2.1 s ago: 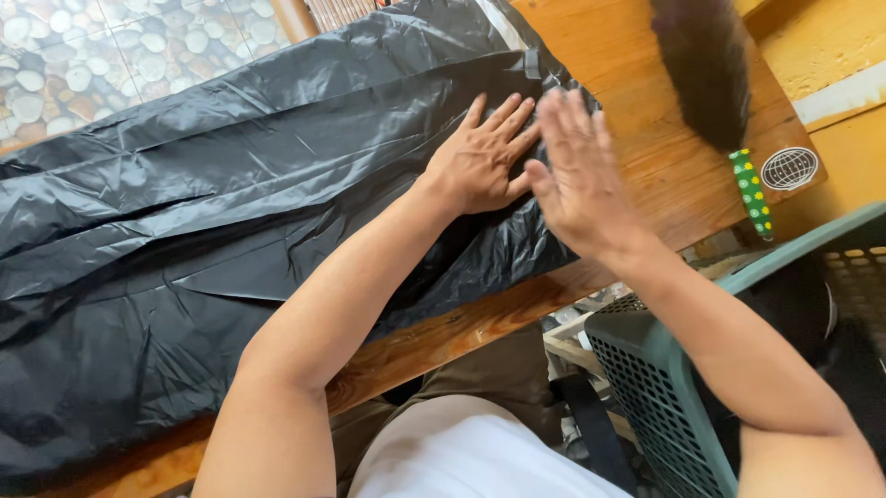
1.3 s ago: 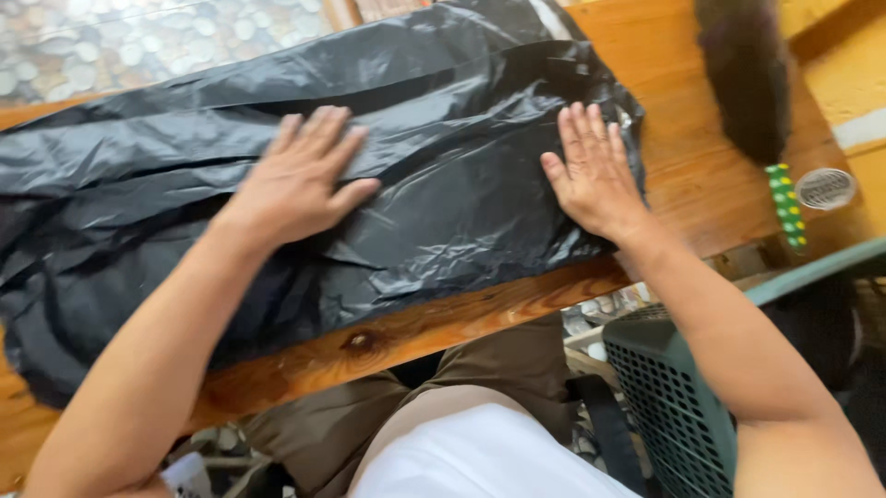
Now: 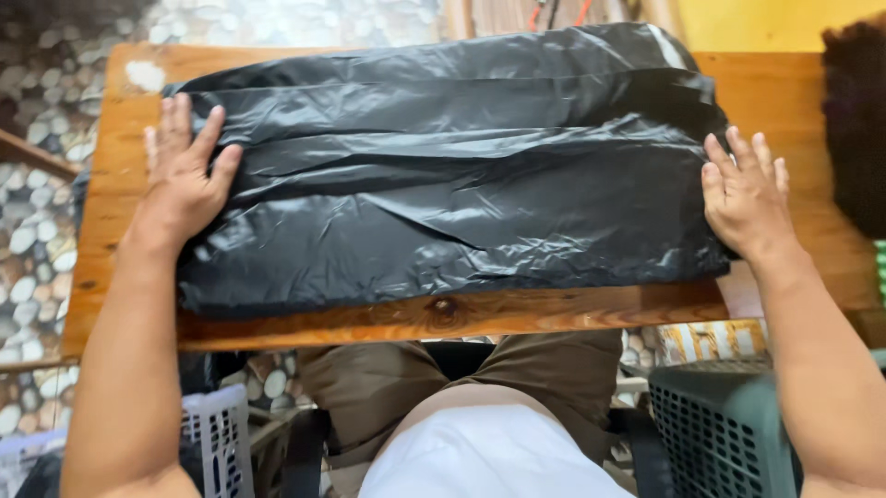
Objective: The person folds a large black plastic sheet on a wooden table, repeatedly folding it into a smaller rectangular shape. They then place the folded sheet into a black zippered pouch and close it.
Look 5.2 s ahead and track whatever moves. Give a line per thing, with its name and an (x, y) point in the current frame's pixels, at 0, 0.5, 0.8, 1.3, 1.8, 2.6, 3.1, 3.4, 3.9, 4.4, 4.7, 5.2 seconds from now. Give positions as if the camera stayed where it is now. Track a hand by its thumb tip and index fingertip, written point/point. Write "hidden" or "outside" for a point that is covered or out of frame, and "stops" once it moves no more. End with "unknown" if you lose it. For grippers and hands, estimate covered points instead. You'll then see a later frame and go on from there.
feather duster with green dotted handle: (864, 166) (868, 176) (859, 180) (568, 186) (395, 194) (414, 201) (829, 149) (840, 147) (831, 159) stops
left hand: (234, 153)/(221, 110) (231, 156)/(211, 118) (233, 158)/(213, 120) (236, 155)/(215, 119) (233, 155)/(215, 119) (236, 161)/(218, 124) (237, 160)/(218, 123) (237, 161)/(219, 124) (234, 161)/(213, 123) (205, 153)/(145, 118) (173, 206)/(179, 164) (142, 265)/(192, 226)
right hand: (707, 169)/(706, 141) (844, 232)/outside (851, 265)/(869, 281) (594, 288)/(602, 286) (482, 292)/(470, 238) (508, 308)/(493, 256) (810, 196)/(822, 207) (820, 212)/(852, 211) (652, 152)/(656, 121) (694, 136)/(737, 106) (681, 187)/(701, 123) (646, 272)/(604, 224)

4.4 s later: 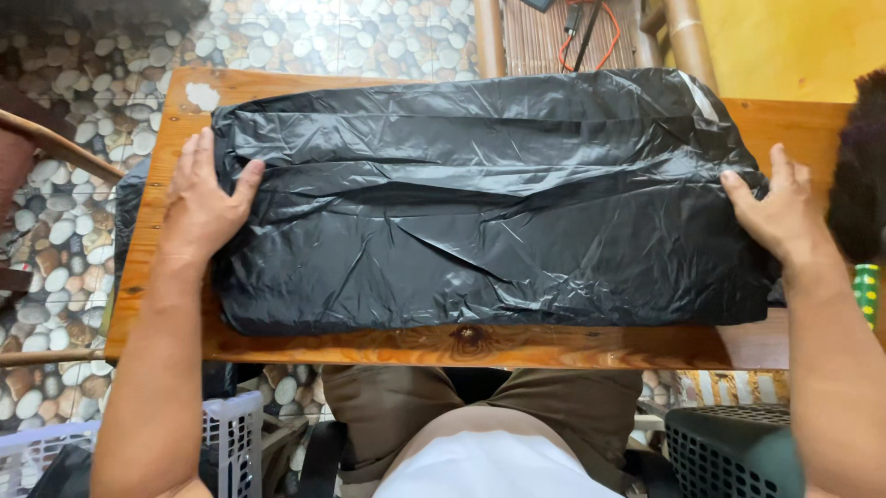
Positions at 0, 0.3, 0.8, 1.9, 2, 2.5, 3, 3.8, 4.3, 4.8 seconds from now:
black plastic sheet: (491, 202) (491, 202) (480, 203) (490, 210) (491, 210) (517, 201) (531, 178) (516, 190) (512, 201) (528, 200)
left hand: (257, 166)/(205, 130) (225, 215)/(234, 176) (192, 269)/(242, 236) (244, 301)/(252, 242) (249, 287)/(261, 241) (258, 190)/(231, 219) (289, 147)/(263, 152) (344, 124)/(323, 105) (316, 132)/(304, 131) (315, 140)/(303, 136)
right hand: (729, 178)/(774, 151) (715, 227)/(738, 167) (675, 310)/(635, 259) (753, 277)/(693, 252) (738, 272)/(694, 252) (766, 215)/(746, 192) (700, 164)/(734, 131) (723, 129)/(735, 143) (691, 156)/(702, 163) (614, 148)/(624, 114)

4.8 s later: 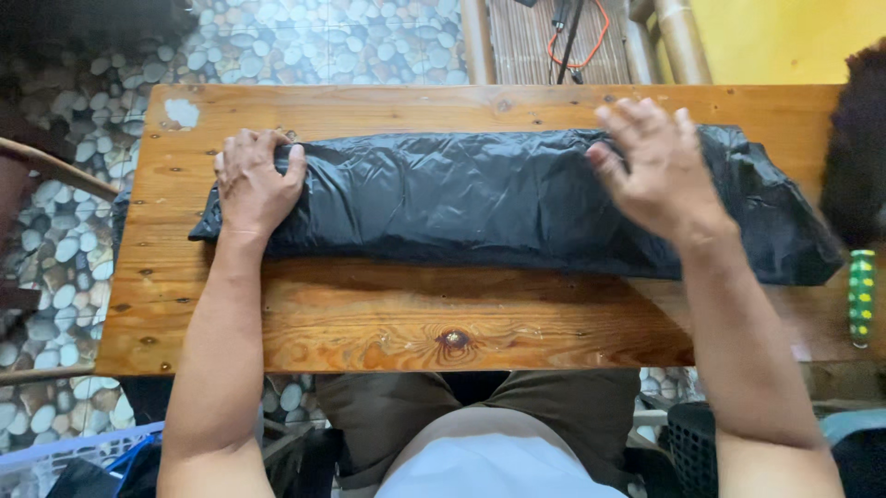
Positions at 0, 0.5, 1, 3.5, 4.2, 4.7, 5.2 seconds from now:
black plastic sheet: (512, 201) (500, 187) stops
feather duster with green dotted handle: (858, 194) (858, 194) (858, 194) (392, 266) (653, 235) (878, 234) (809, 340)
left hand: (299, 150)/(287, 146) (335, 151)/(334, 120) (376, 179)/(356, 137) (265, 190)/(257, 165) (265, 192)/(263, 164) (260, 187)/(251, 154) (401, 191)/(386, 140)
right hand: (596, 145)/(607, 109) (525, 198)/(536, 152) (630, 176)/(649, 136) (458, 382)/(452, 330) (659, 342)/(677, 305) (857, 286)/(853, 319) (632, 177)/(639, 127)

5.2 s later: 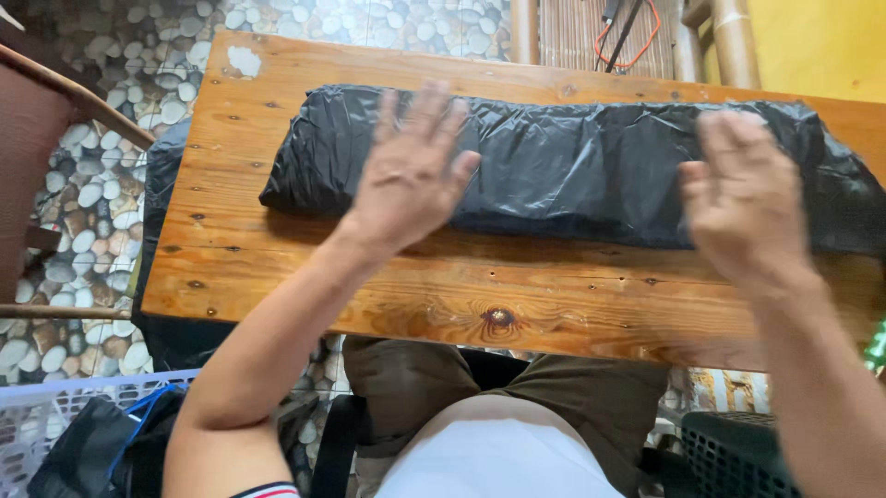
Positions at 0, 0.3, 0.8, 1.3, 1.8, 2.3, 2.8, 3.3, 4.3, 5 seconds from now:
left hand: (475, 158)/(464, 104) (553, 188)/(537, 140) (445, 157)/(431, 113) (342, 137)/(338, 103) (339, 136)/(338, 103) (338, 137)/(339, 102) (339, 137)/(337, 105) (338, 136)/(337, 104) (336, 135)/(335, 104) (311, 133)/(301, 98)
right hand: (702, 171)/(715, 121) (546, 175)/(550, 136) (544, 176)/(545, 136) (542, 173)/(543, 134) (590, 172)/(596, 134) (359, 170)/(364, 116) (467, 166)/(476, 120) (553, 167)/(565, 123) (727, 162)/(748, 128) (722, 170)/(742, 135)

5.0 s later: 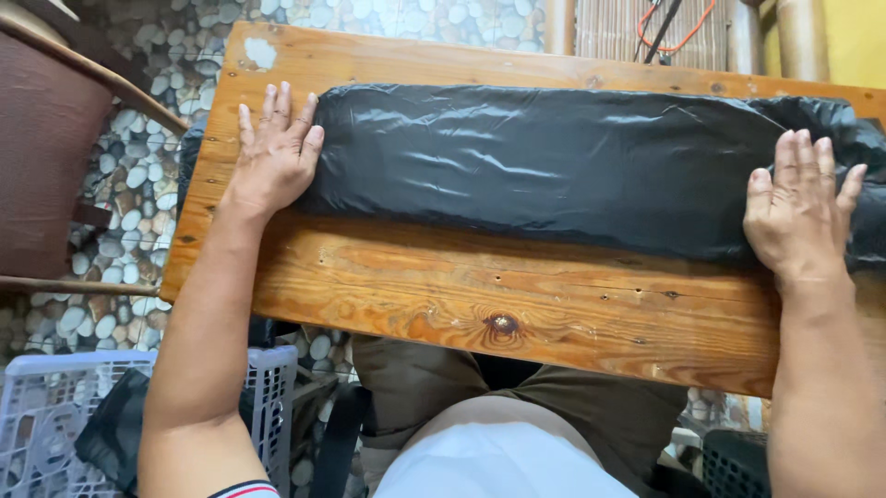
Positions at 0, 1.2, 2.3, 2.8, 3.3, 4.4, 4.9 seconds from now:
left hand: (318, 131)/(310, 94) (404, 123)/(376, 80) (372, 118)/(360, 85) (348, 107)/(350, 82) (344, 105)/(346, 81) (370, 112)/(358, 83) (370, 106)/(357, 94)
right hand: (760, 177)/(787, 138) (767, 175)/(789, 142) (864, 169)/outside unknown

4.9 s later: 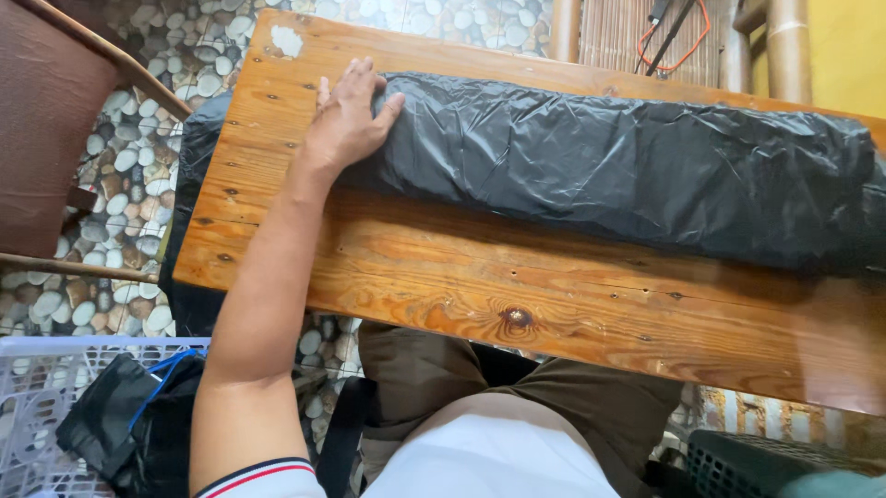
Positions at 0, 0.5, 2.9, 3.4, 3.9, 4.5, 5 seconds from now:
black plastic sheet: (595, 169) (596, 171) (616, 167) (603, 161) stops
feather duster with green dotted handle: hidden hidden outside outside outside (434, 201) outside
left hand: (401, 101)/(386, 88) (409, 111)/(396, 65) (398, 192)/(403, 149) (425, 187)/(430, 155) (424, 184)/(422, 156) (413, 195)/(386, 135) (416, 192)/(393, 151)

